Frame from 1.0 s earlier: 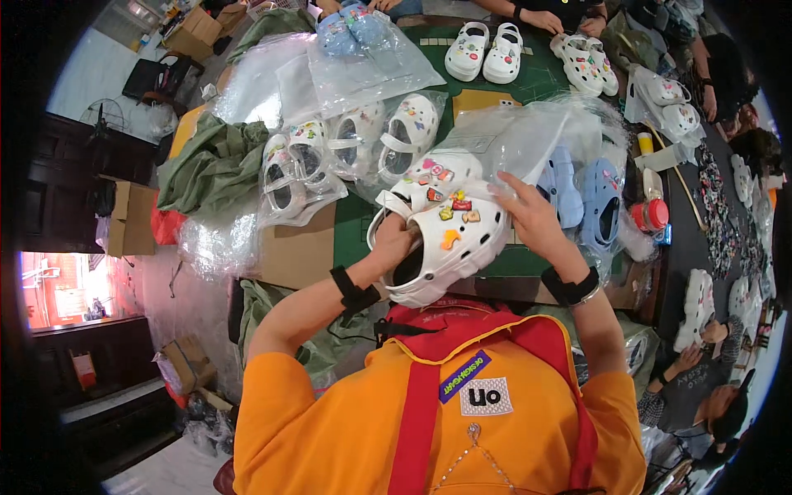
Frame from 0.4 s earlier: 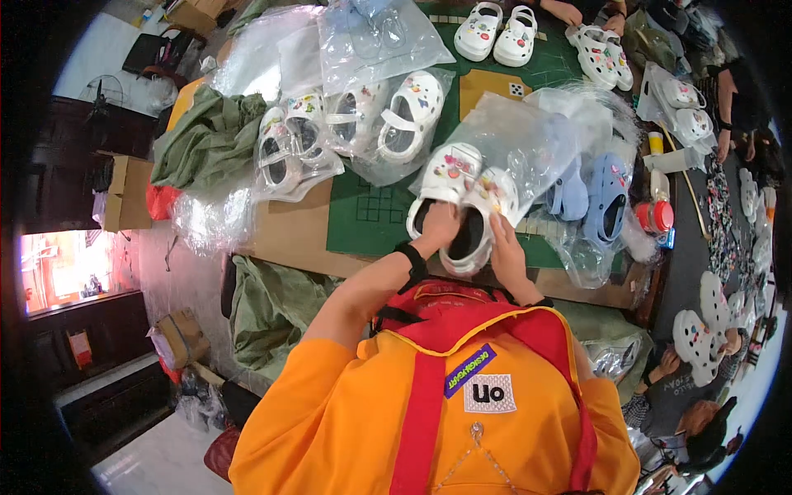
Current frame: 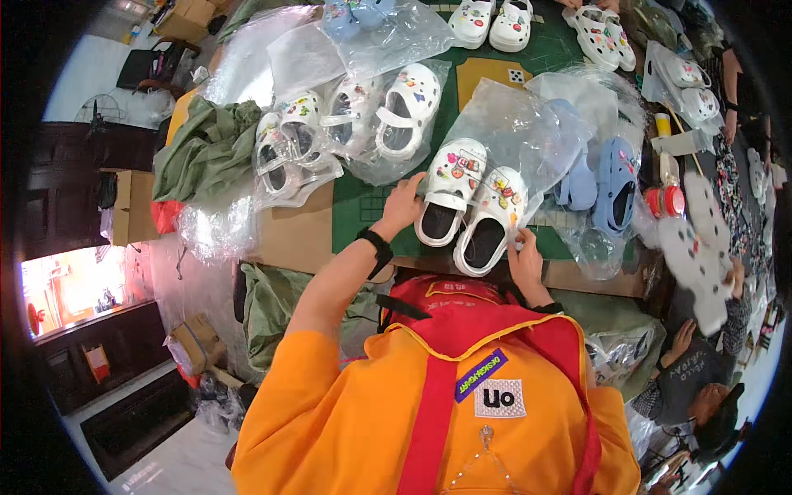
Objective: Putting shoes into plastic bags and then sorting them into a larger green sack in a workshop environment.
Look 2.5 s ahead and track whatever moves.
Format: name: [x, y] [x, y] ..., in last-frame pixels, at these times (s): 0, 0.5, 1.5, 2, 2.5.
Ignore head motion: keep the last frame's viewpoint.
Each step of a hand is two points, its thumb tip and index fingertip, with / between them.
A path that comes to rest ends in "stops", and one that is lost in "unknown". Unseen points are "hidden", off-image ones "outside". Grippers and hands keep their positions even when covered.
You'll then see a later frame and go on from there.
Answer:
clear plastic bag: [510, 146] [504, 130] [501, 137] [490, 137] [482, 140]
left hand: [417, 198]/[420, 177] [432, 186]/[428, 189] [450, 236]/[454, 215] [433, 256]/[442, 245] [452, 242]/[463, 231]
right hand: [512, 245]/[520, 232] [512, 230]/[516, 226] [501, 225]/[503, 216] stops

